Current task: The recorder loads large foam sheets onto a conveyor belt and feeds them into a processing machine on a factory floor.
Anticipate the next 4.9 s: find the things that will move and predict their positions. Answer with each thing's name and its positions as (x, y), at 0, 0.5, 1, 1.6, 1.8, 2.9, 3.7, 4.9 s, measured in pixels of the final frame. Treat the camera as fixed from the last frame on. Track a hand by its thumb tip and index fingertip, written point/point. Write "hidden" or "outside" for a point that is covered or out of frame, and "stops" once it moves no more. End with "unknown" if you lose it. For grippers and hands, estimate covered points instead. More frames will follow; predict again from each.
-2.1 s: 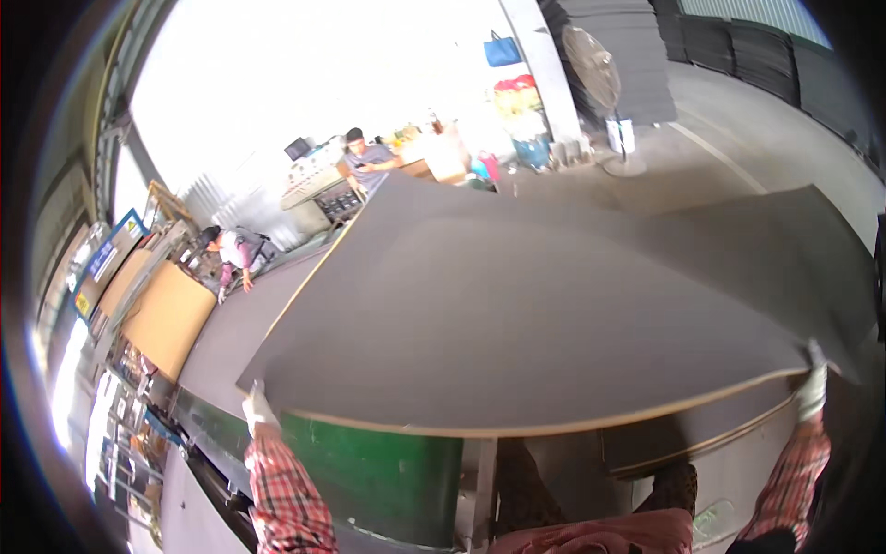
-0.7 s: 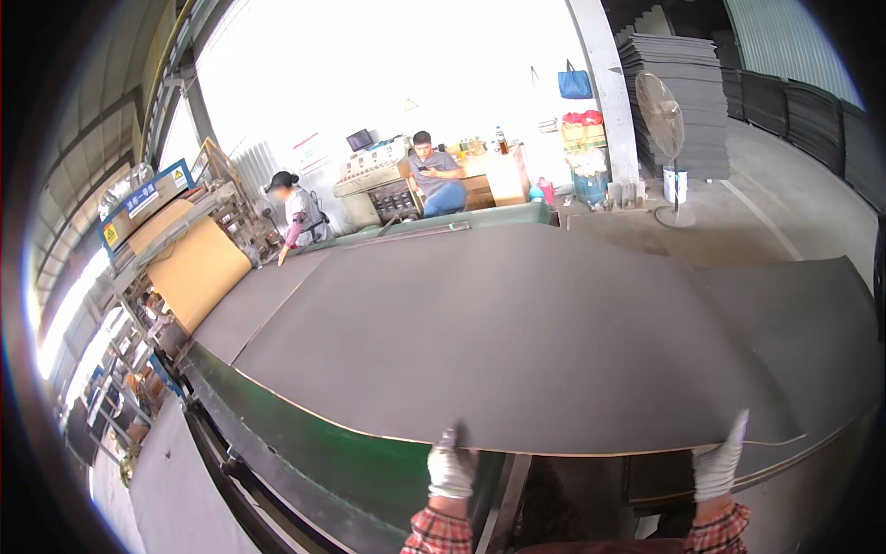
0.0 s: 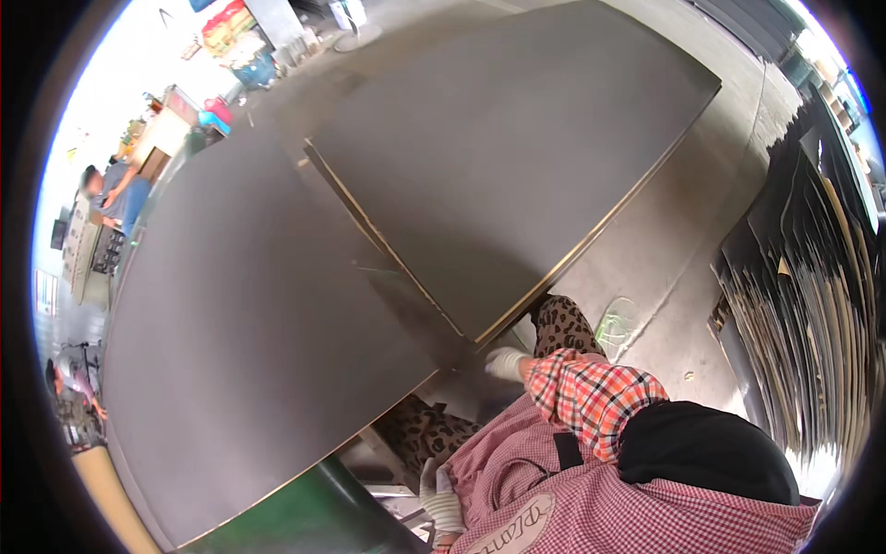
large dark gray foam sheet: (505, 159) (490, 182) (469, 117) (170, 399) (156, 452) (132, 467) (201, 361) hidden
large dark gray foam sheet: hidden hidden hidden (511, 101) (511, 101) (511, 101) (511, 101) (460, 70)
left hand: (437, 470)/(428, 459) (432, 473)/(420, 467) (483, 267)/(470, 263) (224, 543)/(230, 531) (294, 514)/(295, 490) (268, 453)/(269, 437) (285, 495)/(281, 488) (470, 280)/(465, 275)
right hand: (485, 372)/(480, 367) (512, 305)/(514, 312) (539, 214)/(530, 212) (628, 190)/(605, 186) (506, 301)/(474, 275) (492, 273)/(459, 252) (457, 324)/(450, 316) (531, 198)/(527, 206)

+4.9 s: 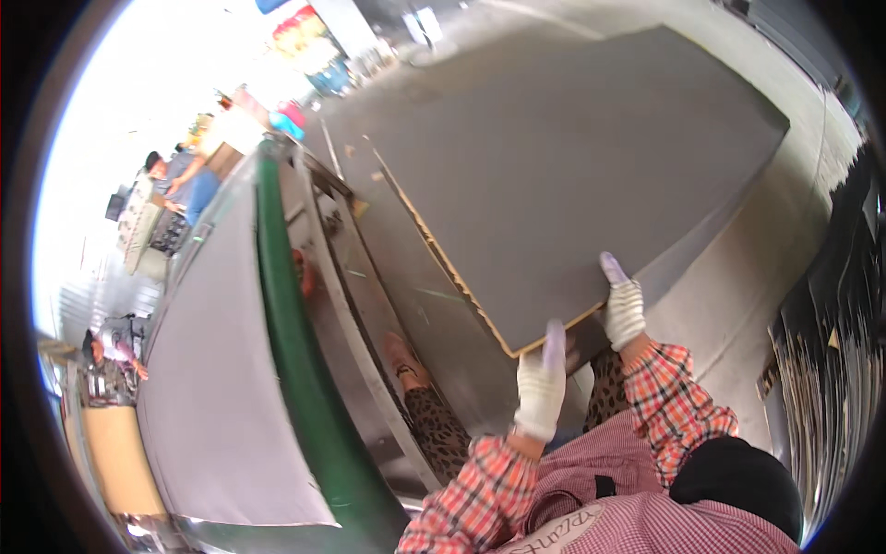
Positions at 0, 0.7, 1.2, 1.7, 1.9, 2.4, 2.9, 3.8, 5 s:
large dark gray foam sheet: (568, 180) (262, 447) (245, 471) (238, 418) (227, 418) (224, 407) (303, 360) (171, 422) (171, 422)
large dark gray foam sheet: hidden (734, 547) (734, 547) (734, 547) (734, 547) (734, 547) (734, 547) (565, 216) (673, 172)
left hand: (539, 340)/(535, 332) (236, 543)/(239, 517) (358, 492)/(361, 475) (327, 464)/(328, 458) (318, 463)/(319, 453) (328, 469)/(332, 458) (337, 508)/(329, 498) (476, 486)/(470, 477) (521, 365)/(505, 379)
right hand: (605, 261)/(600, 265) (679, 292)/(675, 258) (584, 360)/(551, 348) (572, 312)/(568, 282) (568, 307)/(545, 295) (423, 435)/(407, 409) (503, 383)/(491, 369) (585, 299)/(582, 313) (646, 264)/(653, 274)

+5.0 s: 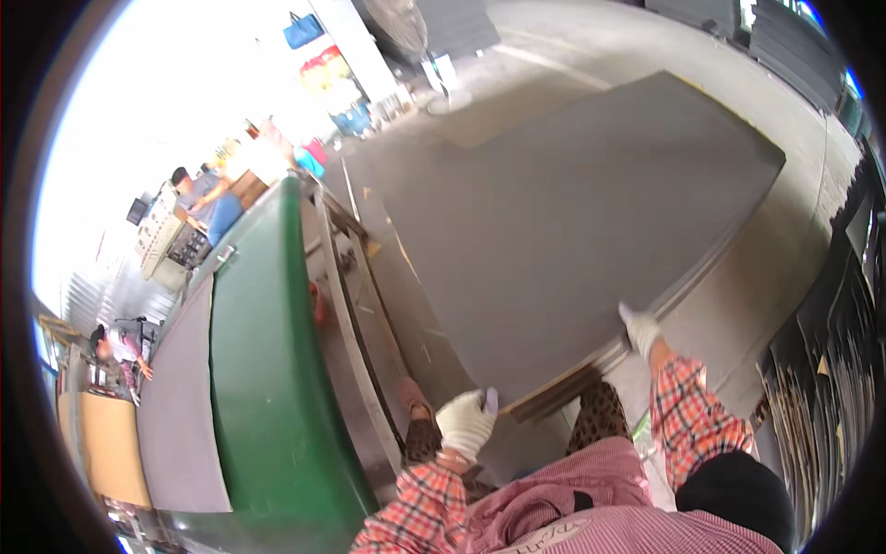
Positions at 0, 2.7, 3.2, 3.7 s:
large dark gray foam sheet: (568, 229) (339, 347) (182, 391) (190, 436)
left hand: (495, 391)/(482, 405) (440, 480)/(406, 451) (438, 444)/(384, 419) (204, 464)/(193, 457)
right hand: (621, 306)/(630, 315) (530, 414)/(528, 401) (452, 440)/(453, 439) (432, 417)/(442, 416)

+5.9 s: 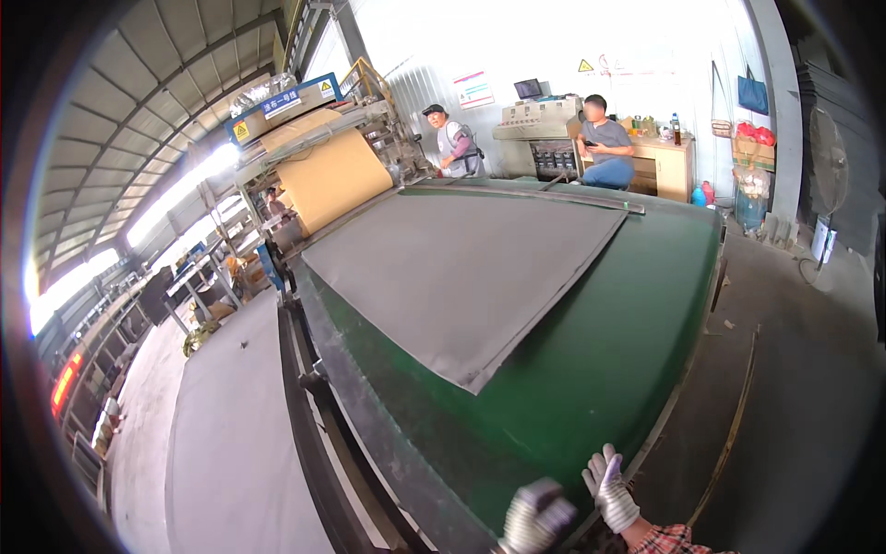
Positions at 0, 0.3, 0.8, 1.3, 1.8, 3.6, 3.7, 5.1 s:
large dark gray foam sheet: (457, 263) (457, 263) (457, 263) (457, 263) (457, 263) (451, 212) (449, 211) (436, 136)
left hand: (563, 504)/(558, 490) outside outside outside (601, 532)/(597, 512) (455, 385)/(458, 389) (455, 376)/(459, 381) (506, 509)/(512, 509)
right hand: (609, 458)/(595, 446) (639, 486)/(639, 468) (651, 514)/(642, 509) (627, 544)/(623, 550) (663, 546)/(667, 546) (674, 451)/(670, 447) (674, 443)/(671, 440) (566, 385)/(563, 403)

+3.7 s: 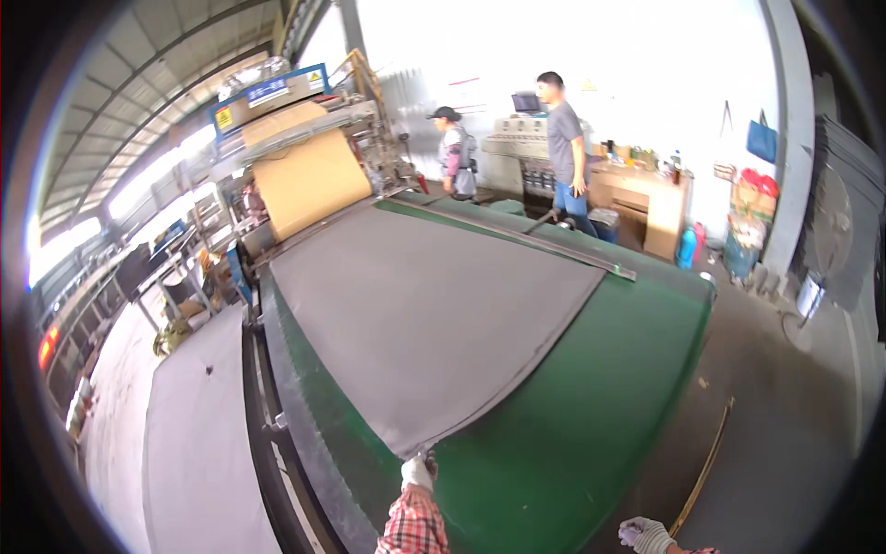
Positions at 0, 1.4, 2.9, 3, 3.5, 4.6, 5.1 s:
large dark gray foam sheet: (422, 305) (377, 276) stops
left hand: (422, 447)/(425, 450) outside outside outside outside outside unknown
right hand: (625, 533)/(622, 530) (530, 471)/(526, 481) (536, 519)/(535, 526) (536, 517)/(535, 524) (549, 514)/(549, 520) (544, 552)/(546, 550) outside

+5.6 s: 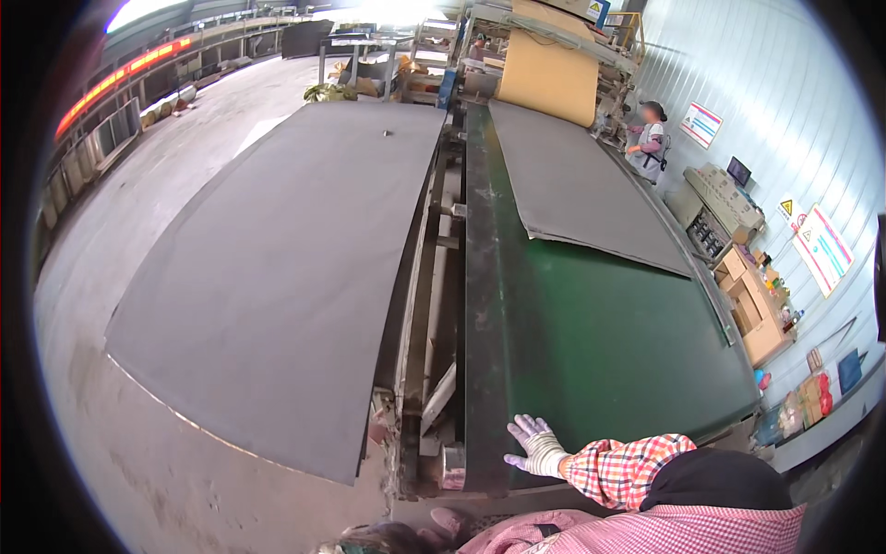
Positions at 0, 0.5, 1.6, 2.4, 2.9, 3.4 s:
left hand: (349, 547)/(337, 546) (331, 542)/(330, 543) (191, 468)/(194, 471) (128, 457)/(134, 459) (96, 415)/(100, 421) (112, 336)/(117, 338)
right hand: (510, 456)/(515, 423) (461, 441)/(475, 412) (278, 370)/(304, 348) (162, 309)/(178, 294) (172, 313)/(185, 299) (162, 293)/(174, 293)

